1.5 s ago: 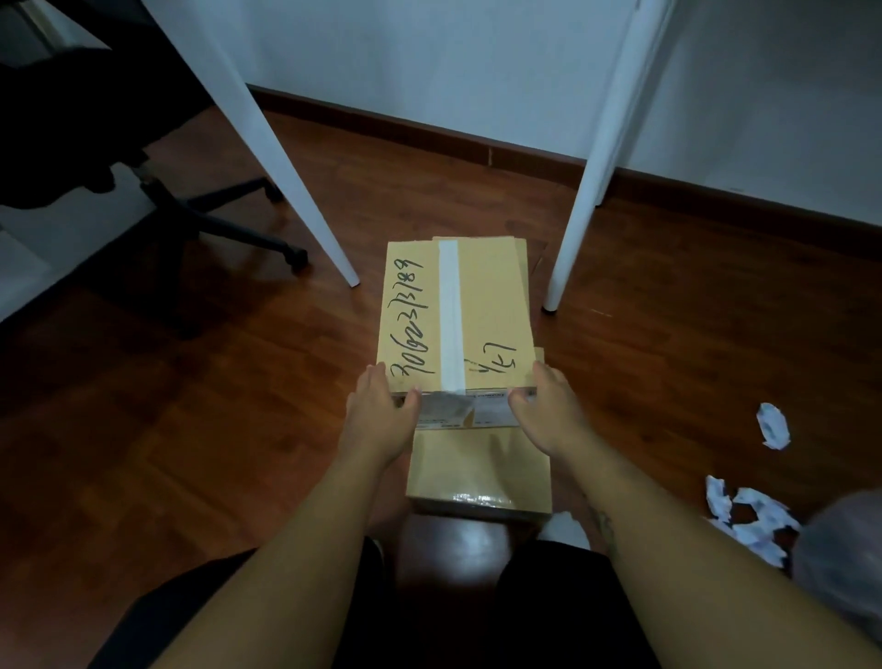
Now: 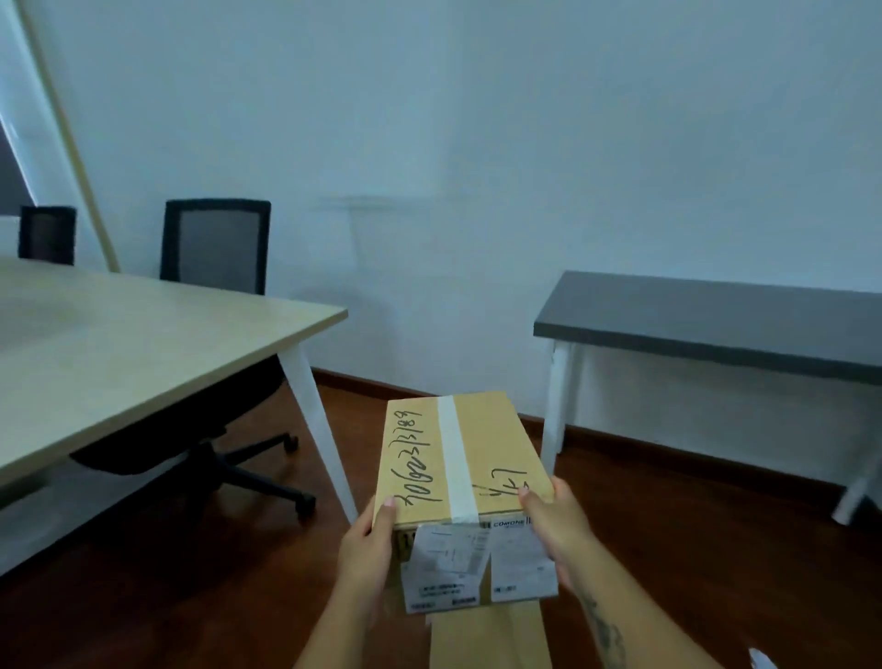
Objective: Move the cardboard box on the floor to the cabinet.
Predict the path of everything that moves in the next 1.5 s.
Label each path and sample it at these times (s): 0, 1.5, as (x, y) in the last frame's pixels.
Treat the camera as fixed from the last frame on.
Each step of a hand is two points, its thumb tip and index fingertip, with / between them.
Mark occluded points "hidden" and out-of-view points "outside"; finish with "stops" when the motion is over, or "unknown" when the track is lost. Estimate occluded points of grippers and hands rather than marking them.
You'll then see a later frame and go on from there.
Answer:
cardboard box with white tape and handwriting: (466, 497) outside
left hand: (388, 498)/(396, 496) outside

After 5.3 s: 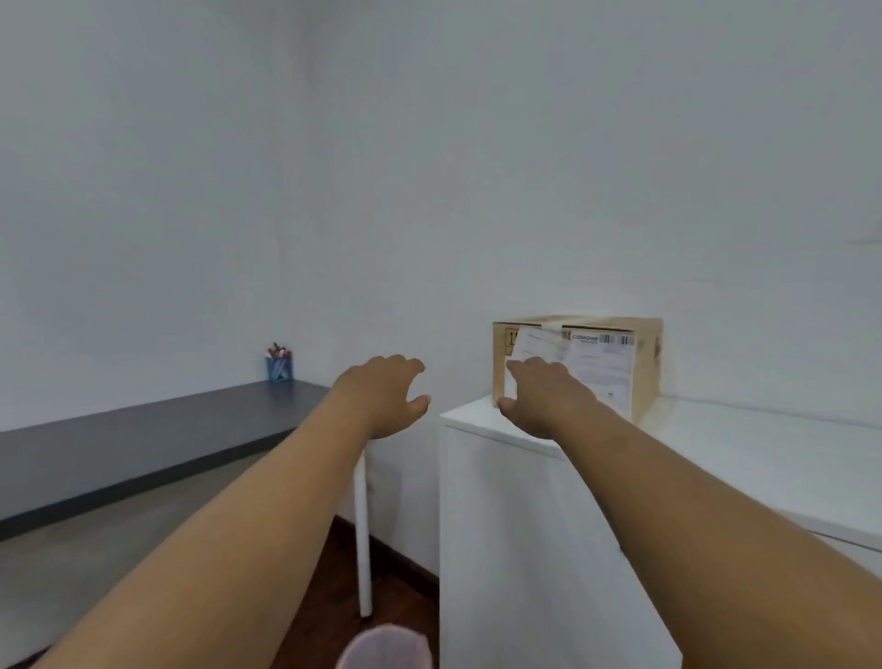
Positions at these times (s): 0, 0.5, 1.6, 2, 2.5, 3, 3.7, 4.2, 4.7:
wide cardboard box with a row of handling symbols: hidden outside outside outside outside outside outside outside (112, 561)
left hand: (428, 392)/(420, 360) (78, 644)/(64, 578) outside outside outside outside outside outside outside/(6, 562)
right hand: (499, 394)/(510, 364) (205, 548)/(228, 487) outside outside outside outside outside outside (227, 495)/(242, 476)

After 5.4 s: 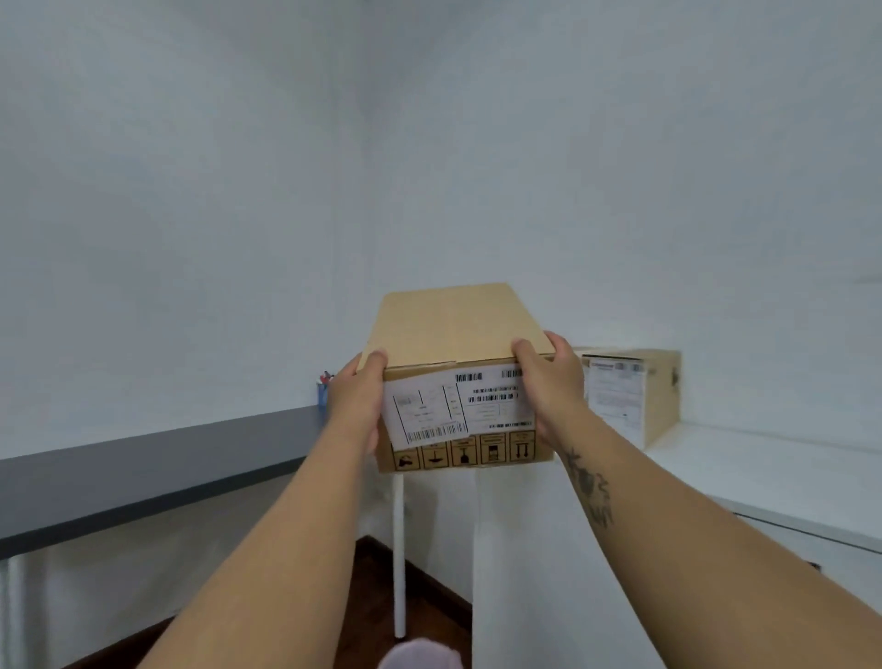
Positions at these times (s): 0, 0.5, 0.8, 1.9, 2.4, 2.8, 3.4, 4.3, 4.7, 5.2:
wide cardboard box with a row of handling symbols: (459, 379) (538, 382) (575, 372) (807, 453) (825, 461) (759, 435) (731, 418) (728, 406) (731, 411) hidden
left hand: (382, 354)/(394, 357) (455, 334)/(469, 346) (484, 311)/(499, 325) (675, 314)/(678, 343) (679, 355)/(692, 381) (655, 341)/(659, 376) (654, 342)/(655, 369) (656, 356)/(648, 358) (618, 441)/(605, 426) (374, 545)/(358, 527)
right hand: (519, 341)/(530, 332) (621, 331)/(637, 319) (669, 319)/(689, 312) outside outside (858, 354)/(863, 403) (816, 352)/(818, 385) (796, 350)/(800, 383) (702, 452)/(702, 424) (426, 520)/(426, 490)

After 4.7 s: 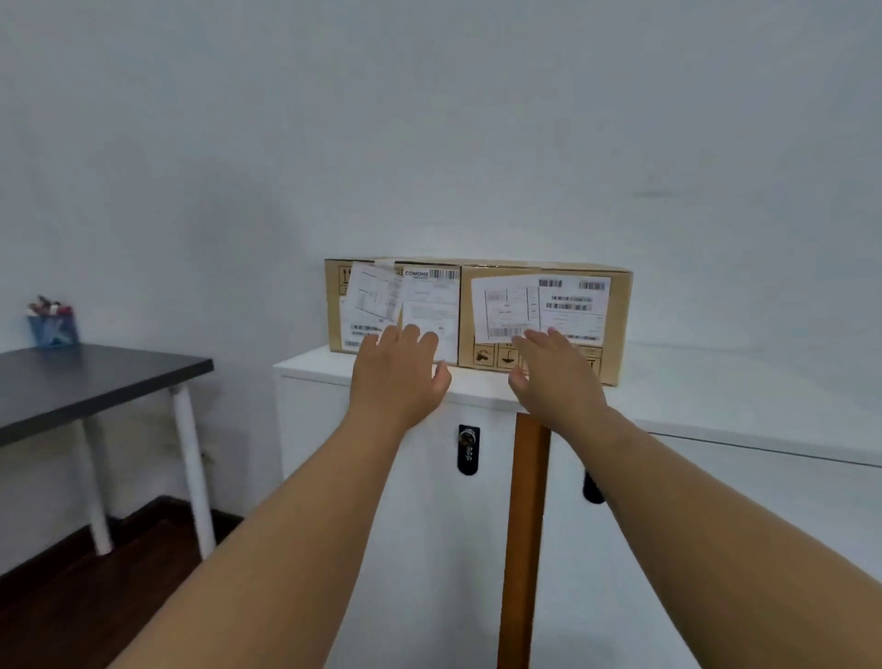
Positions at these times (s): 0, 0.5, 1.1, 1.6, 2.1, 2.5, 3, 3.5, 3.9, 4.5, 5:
left hand: (437, 364)/(422, 348) (63, 588)/(32, 562) unknown
right hand: (517, 365)/(516, 336) (175, 514)/(178, 467) unknown

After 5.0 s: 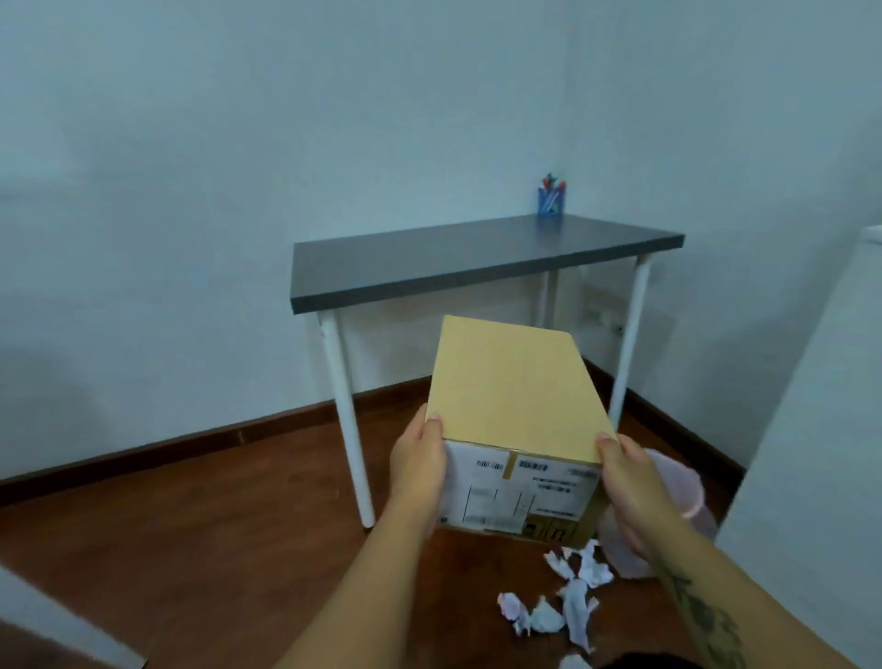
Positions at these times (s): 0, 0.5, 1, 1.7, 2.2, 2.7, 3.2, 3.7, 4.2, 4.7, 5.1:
plain-topped cardboard box with shipping labels: (515, 425) (775, 173) hidden hidden hidden hidden hidden hidden hidden hidden hidden
left hand: (433, 417)/(449, 398) (624, 171)/(654, 184) outside unknown
right hand: (603, 435)/(591, 435) outside unknown

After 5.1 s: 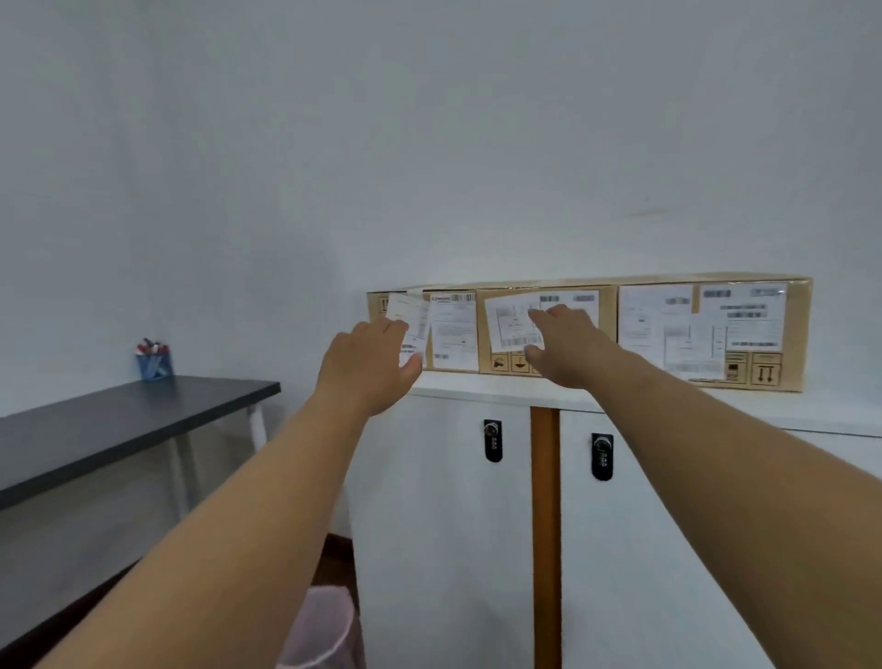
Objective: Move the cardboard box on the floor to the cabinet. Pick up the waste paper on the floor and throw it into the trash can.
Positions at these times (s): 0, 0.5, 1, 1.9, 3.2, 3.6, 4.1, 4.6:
long crumpled white paper: hidden outside outside outside outside outside (277, 648) (269, 642)
left hand: (417, 351)/(401, 324) (233, 505)/(219, 479) outside/(104, 663) outside outside outside outside outside
right hand: (525, 346)/(533, 309) (327, 474)/(333, 443) (238, 625)/(246, 597) outside outside outside (300, 664)/(299, 660) outside

